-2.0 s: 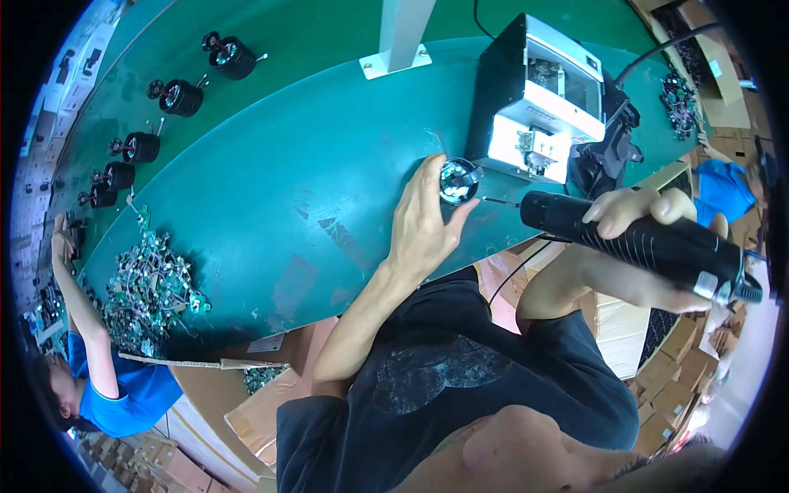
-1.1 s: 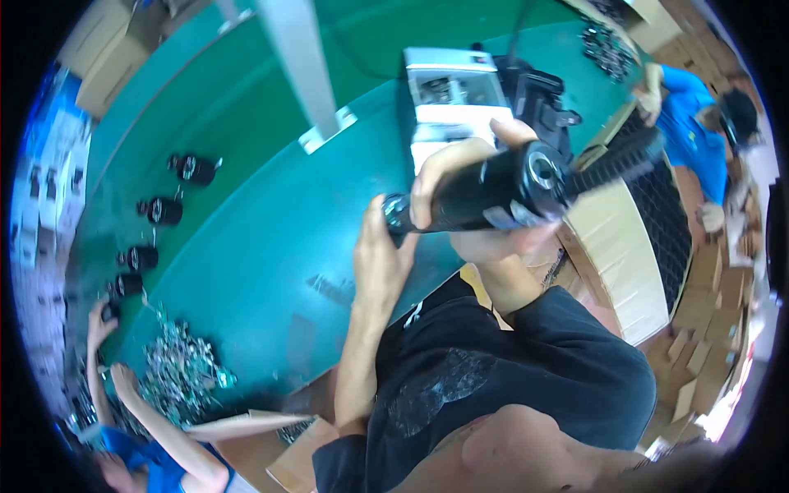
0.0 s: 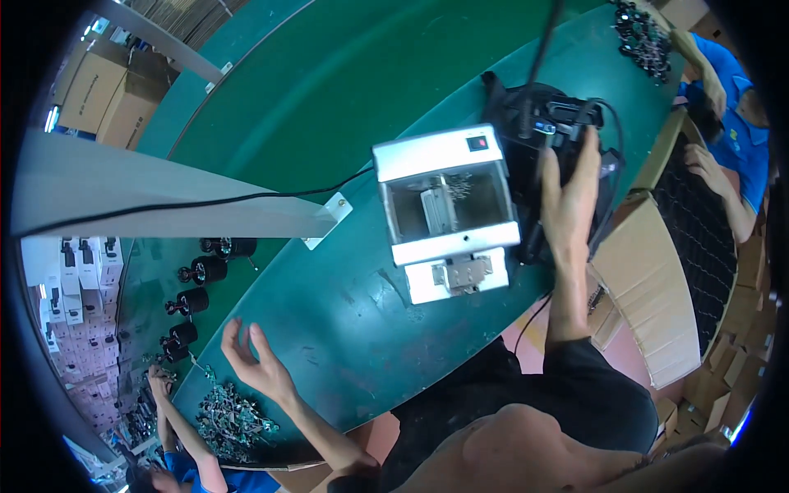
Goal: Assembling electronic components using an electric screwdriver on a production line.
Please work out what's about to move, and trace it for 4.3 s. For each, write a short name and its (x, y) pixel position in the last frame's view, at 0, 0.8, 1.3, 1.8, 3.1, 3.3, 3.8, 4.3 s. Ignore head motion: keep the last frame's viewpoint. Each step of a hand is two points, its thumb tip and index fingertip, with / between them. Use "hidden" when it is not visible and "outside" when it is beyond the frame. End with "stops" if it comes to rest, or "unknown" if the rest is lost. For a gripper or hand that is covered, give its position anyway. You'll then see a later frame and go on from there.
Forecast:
black electric screwdriver: (550, 191) (548, 173) stops
clear plastic bag of screws: hidden hidden hidden hidden (600, 369) (566, 320) (550, 262) (543, 259)
left hand: (253, 330)/(235, 323) (396, 366)/(388, 369) (384, 365)/(367, 357) (405, 354)/(392, 352) (580, 374)/(598, 307) (547, 298)/(562, 278) (528, 245)/(550, 243) (515, 240)/(539, 242)
right hand: (551, 155)/(584, 131) (727, 157)/(744, 124) unknown

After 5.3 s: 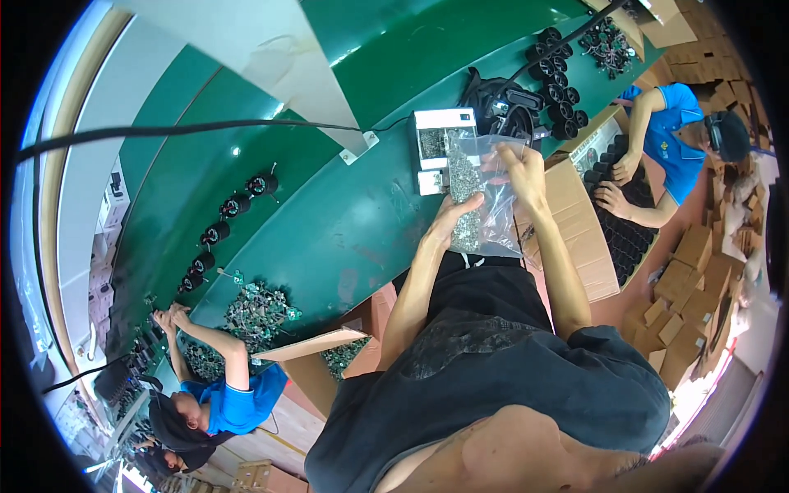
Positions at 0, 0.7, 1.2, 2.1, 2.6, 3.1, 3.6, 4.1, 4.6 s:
black electric screwdriver: (509, 123) (509, 123) (509, 123) (509, 123) (509, 123) (509, 123) (502, 161) (489, 158) (496, 162)
clear plastic bag of screws: (481, 197) (474, 186) (492, 169) hidden hidden hidden hidden hidden hidden
left hand: (478, 198)/(477, 192) (470, 210)/(462, 191) (482, 193)/(470, 164) unknown
right hand: (502, 150)/(493, 152) (504, 176)/(494, 174) (537, 168)/(523, 163) unknown

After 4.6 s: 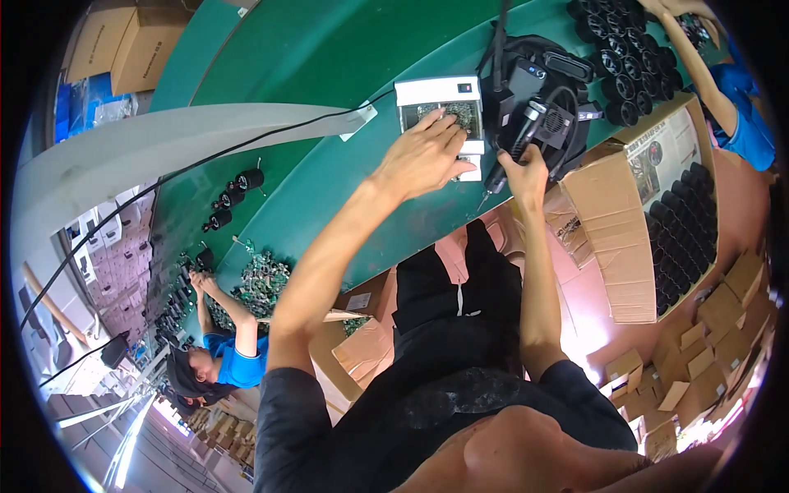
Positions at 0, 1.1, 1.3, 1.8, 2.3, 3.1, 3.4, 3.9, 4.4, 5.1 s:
black electric screwdriver: (517, 148) (476, 129) (476, 129) (476, 129) (502, 144) (495, 224) (469, 205) (475, 200) (488, 200) (536, 159)
left hand: (469, 165)/(454, 140) (419, 137)/(410, 116) (407, 147)/(400, 121) (400, 145)/(392, 126) (440, 193)/(442, 188) (451, 185)/(464, 177) (456, 181)/(471, 176) (456, 187)/(469, 188) (450, 187)/(460, 189) (406, 177)/(407, 171)
right hand: (503, 156)/(516, 160) (478, 131)/(486, 132) (466, 131)/(473, 131) (471, 105)/(476, 115) (515, 135)/(531, 139) (542, 291)/(515, 171) (503, 304)/(454, 188) (534, 275)/(477, 176) (544, 263)/(504, 173) (608, 150)/(564, 111)

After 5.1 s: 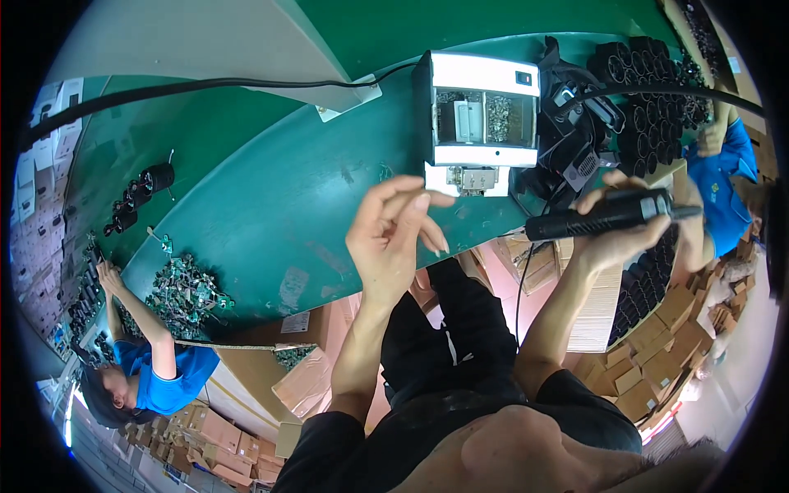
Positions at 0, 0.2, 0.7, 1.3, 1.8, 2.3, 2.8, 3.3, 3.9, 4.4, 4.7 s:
black electric screwdriver: (600, 217) (582, 190) (571, 184) (575, 187) (567, 177) (562, 184) (560, 201) (562, 203) (553, 173) (542, 146) (539, 151)
white and black screw feeder machine: (480, 123) (480, 123) (480, 123) (480, 123) (480, 123) (480, 123) (480, 123) (480, 123) (480, 123) (462, 120) (470, 114)
left hand: (429, 201)/(430, 191) (443, 147)/(439, 128) (447, 132)/(450, 118) (394, 154)/(392, 141) (398, 160)/(395, 147) (391, 150)/(388, 137) (398, 148)/(393, 136) (396, 147)/(391, 137) (409, 186)/(391, 163) (420, 199)/(405, 164) (420, 187)/(406, 148)
right hand: (666, 226)/(632, 169) (642, 176)/(607, 149) (627, 167)/(592, 146) (632, 176)/(601, 151) (624, 164)/(591, 144) (604, 175)/(573, 156) (593, 193)/(567, 172) (596, 195)/(570, 174) (593, 153)/(565, 144) (541, 132)/(559, 127) (539, 135)/(563, 124)

